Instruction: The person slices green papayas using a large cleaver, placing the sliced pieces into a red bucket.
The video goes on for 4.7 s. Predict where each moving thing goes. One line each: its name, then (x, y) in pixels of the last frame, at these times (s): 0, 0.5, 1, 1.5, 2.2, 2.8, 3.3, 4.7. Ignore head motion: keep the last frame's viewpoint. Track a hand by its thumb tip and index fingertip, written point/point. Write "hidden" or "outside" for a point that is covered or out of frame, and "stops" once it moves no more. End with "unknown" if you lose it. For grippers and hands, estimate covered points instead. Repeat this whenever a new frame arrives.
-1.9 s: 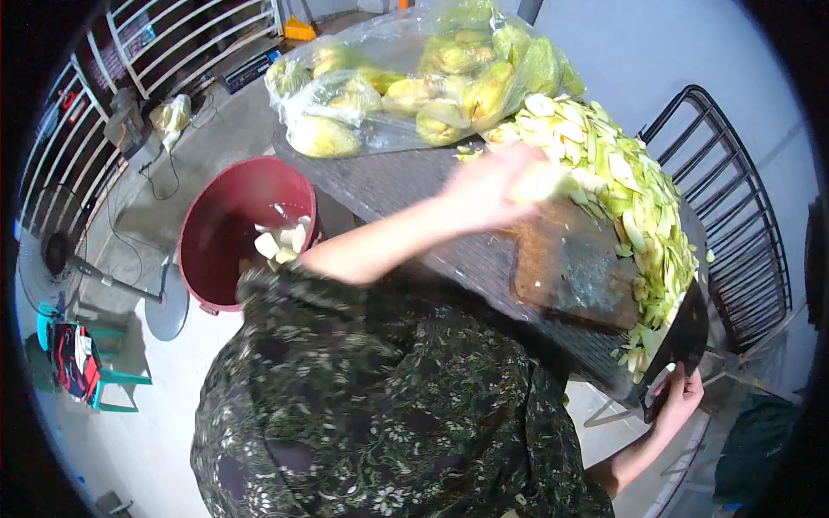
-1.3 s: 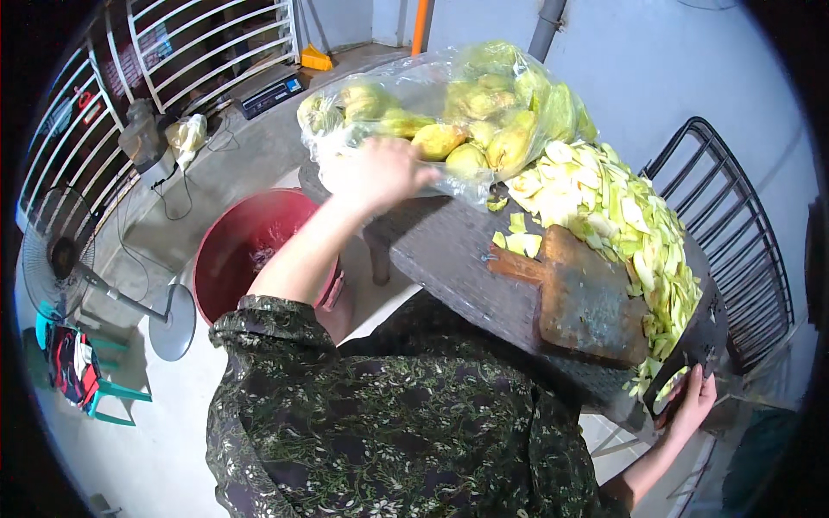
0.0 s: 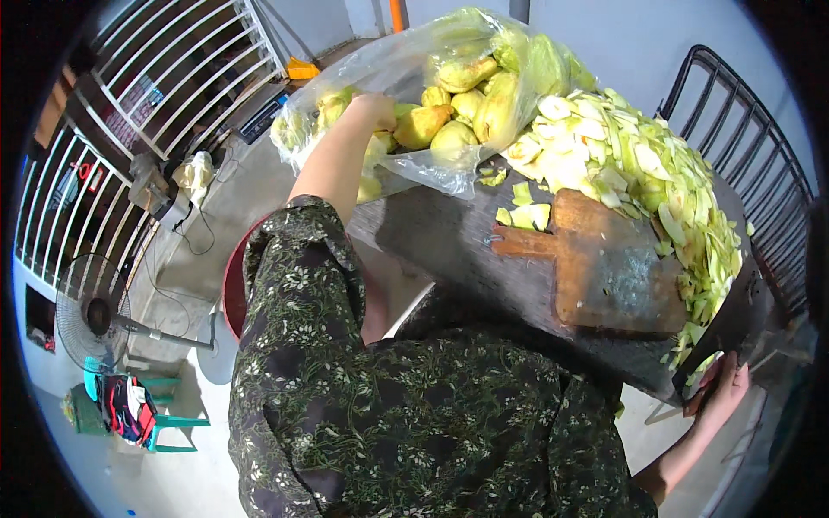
large cleaver: (725, 326) (725, 330) (723, 340) (721, 321) (656, 191) (603, 231) (696, 184) (640, 198)
yellow-green papaya: (496, 109) (496, 109) (503, 118) (492, 120) (620, 168) (626, 184) (622, 216) (607, 196)
left hand: (387, 132)/(387, 109) (396, 110)/(397, 94) (525, 100)/(511, 73) (480, 139)/(460, 107) (615, 182)/(597, 134) (615, 208)/(623, 212) (592, 190)/(626, 206) (584, 171)/(613, 194)
right hand: (733, 354)/(722, 362) (730, 354)/(720, 358) (725, 366)/(716, 371) (714, 336)/(706, 340) (649, 241)/(668, 227) (595, 290)/(635, 267) (687, 211)/(682, 233) (635, 237)/(652, 250)

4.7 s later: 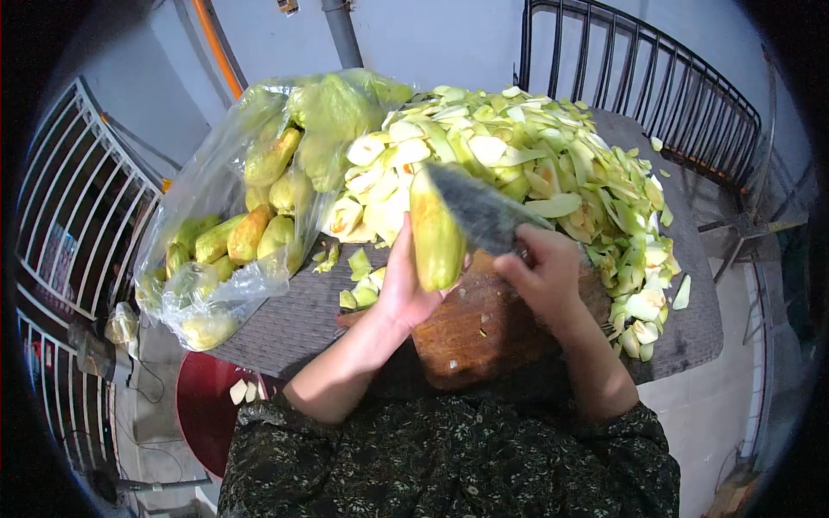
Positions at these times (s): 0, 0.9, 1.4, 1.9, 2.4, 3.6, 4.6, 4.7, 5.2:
large cleaver: (479, 210) (456, 232) (450, 253) (538, 168) (425, 295) (422, 285) (510, 185) (550, 154) (422, 284)
yellow-green papaya: (437, 231) (431, 273) (451, 200) (424, 233) (445, 218) (429, 213) (421, 236) (417, 238) (414, 213)
left hand: (403, 213)/(455, 215) (381, 234)/(448, 231) (393, 225)/(451, 223) (374, 212)/(446, 206) (400, 214)/(447, 202) (369, 228)/(441, 234) (367, 226)/(441, 222) (363, 227)/(442, 220) (368, 212)/(423, 204)
right hand: (486, 263)/(524, 257) (458, 289)/(510, 273) (465, 308)/(512, 283) (529, 202)/(559, 223) (441, 360)/(489, 312) (440, 349)/(485, 310) (498, 223)/(537, 242) (540, 189)/(559, 221) (434, 349)/(489, 310)

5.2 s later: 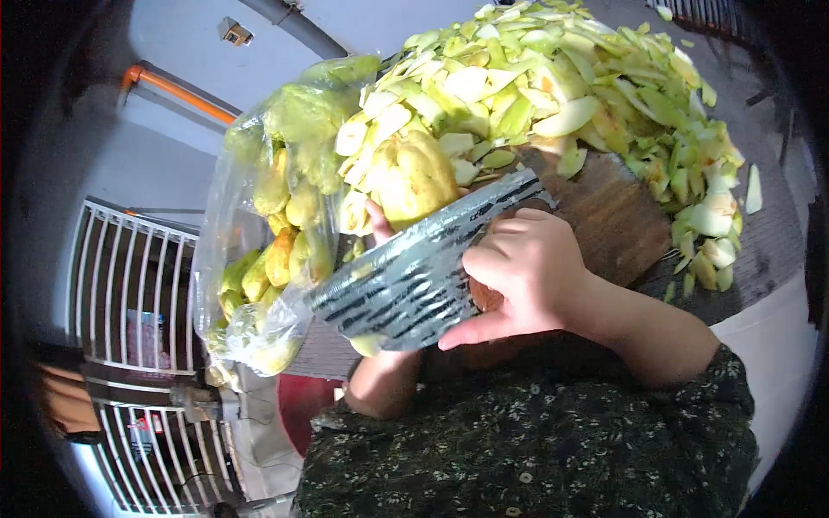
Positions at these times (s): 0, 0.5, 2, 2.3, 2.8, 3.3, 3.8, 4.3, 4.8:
large cleaver: (417, 272) (534, 65) (418, 252) (497, 98) (414, 285) (521, 60) (525, 61) (572, 25) (426, 280)
yellow-green papaya: (412, 184) (419, 219) (420, 176) (417, 222) (399, 193) (459, 223) (576, 192) (534, 231) (399, 187)
left hand: (363, 203)/(419, 170) (353, 227)/(444, 191) (357, 218)/(445, 195) (350, 218)/(450, 197) (374, 222)/(445, 208) (430, 289)/(455, 204) (565, 227)/(561, 155) (528, 279)/(518, 205) (355, 203)/(413, 175)
right hand: (449, 337)/(504, 280) (525, 119)/(580, 140) (463, 302)/(512, 248) (504, 148)/(557, 151) (458, 353)/(506, 287) (535, 100)/(575, 129) (546, 96)/(575, 122) (587, 60)/(587, 87) (464, 338)/(502, 282)

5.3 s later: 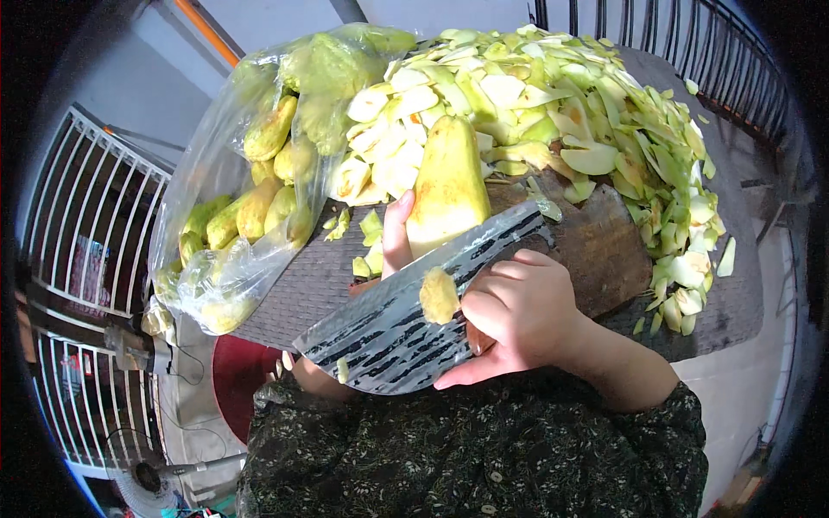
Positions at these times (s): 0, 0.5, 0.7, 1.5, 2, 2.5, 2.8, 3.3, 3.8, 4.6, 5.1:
large cleaver: (414, 311) (487, 167) (436, 257) (423, 280) (420, 295) (589, 88) (485, 166) (427, 275) (540, 118) (428, 274) (552, 111)
yellow-green papaya: (448, 188) (447, 226) (454, 167) (449, 176) (447, 183) (430, 196) (427, 196) (435, 177) (433, 196) (427, 179) (437, 204)
left hand: (396, 195)/(446, 174) (396, 195)/(459, 183) (406, 209)/(460, 205) (397, 181)/(462, 179) (392, 201)/(466, 182) (369, 199)/(448, 178) (384, 183)/(439, 166) (397, 187)/(453, 174) (381, 195)/(448, 177) (384, 183)/(456, 177) (383, 193)/(451, 169)
right hand: (446, 375)/(493, 319) (501, 232)/(552, 218) (457, 325)/(516, 279) (440, 349)/(494, 308) (442, 363)/(496, 314) (587, 129)/(606, 161) (503, 229)/(550, 222) (446, 336)/(497, 296) (537, 158)/(575, 179) (445, 337)/(494, 298) (551, 145)/(584, 170)

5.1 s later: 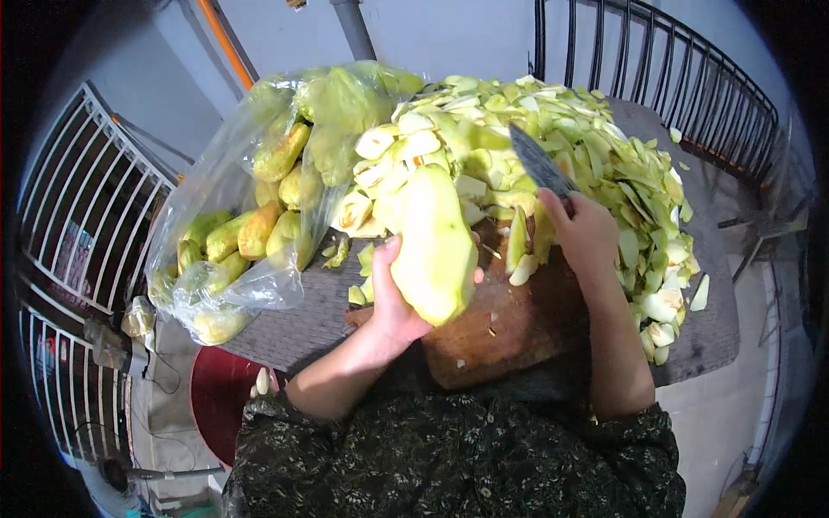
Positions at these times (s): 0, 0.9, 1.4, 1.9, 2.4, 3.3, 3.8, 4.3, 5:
large cleaver: (541, 164) (423, 312) (554, 157) (441, 277) (557, 150) (432, 291) (472, 223) (531, 164) (416, 315)
yellow-green papaya: (434, 243) (427, 221) (421, 240) (440, 209) (422, 248) (423, 219) (433, 275) (419, 243) (445, 224)
left hand: (387, 229)/(449, 213) (392, 225)/(454, 223) (378, 227)/(440, 218) (395, 232)/(459, 235) (387, 236)/(446, 234) (373, 229)/(439, 230) (396, 237)/(459, 247) (388, 230)/(442, 230) (417, 237)/(466, 231)
right hand: (538, 195)/(566, 219) (443, 368)/(495, 332) (562, 192)/(580, 216) (465, 338)/(515, 303) (558, 187)/(578, 219) (453, 349)/(500, 314) (481, 274)/(520, 263) (546, 196)/(563, 226) (438, 381)/(492, 341)

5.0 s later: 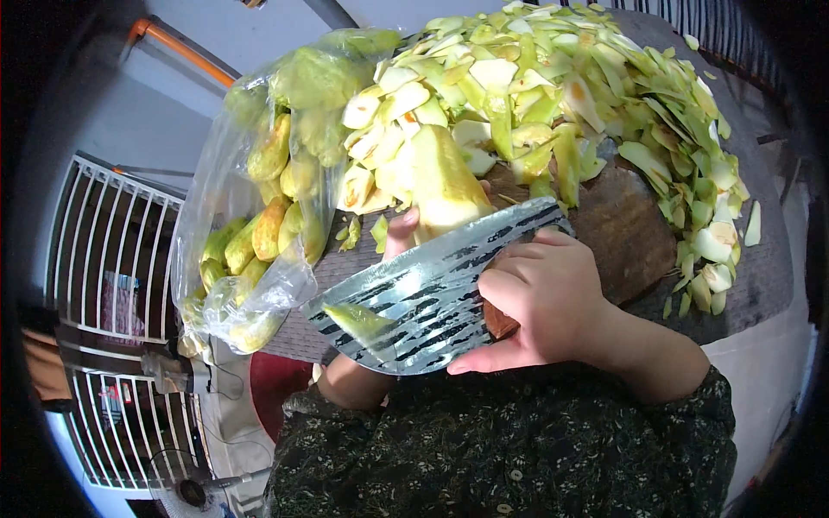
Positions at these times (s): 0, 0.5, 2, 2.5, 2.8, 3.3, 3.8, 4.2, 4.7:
large cleaver: (425, 295) (480, 163) (431, 270) (438, 257) (517, 108) (438, 253) (526, 88) (435, 267) (537, 101)
yellow-green papaya: (446, 181) (456, 238) (425, 180) (423, 182) (425, 229) (427, 175) (428, 208) (426, 180) (435, 224)
left hand: (413, 205)/(476, 183) (409, 231)/(463, 204) (368, 197)/(451, 174) (379, 207)/(446, 186) (360, 220)/(447, 191) (375, 222)/(457, 193) (379, 205)/(443, 186) (385, 202)/(445, 173) (365, 209)/(454, 183)
right hand: (461, 367)/(519, 313) (496, 228)/(551, 213) (470, 338)/(520, 290) (471, 309)/(522, 262) (529, 149)/(572, 166) (479, 315)/(524, 270) (551, 141)/(587, 166) (473, 333)/(523, 285) (539, 139)/(582, 157)

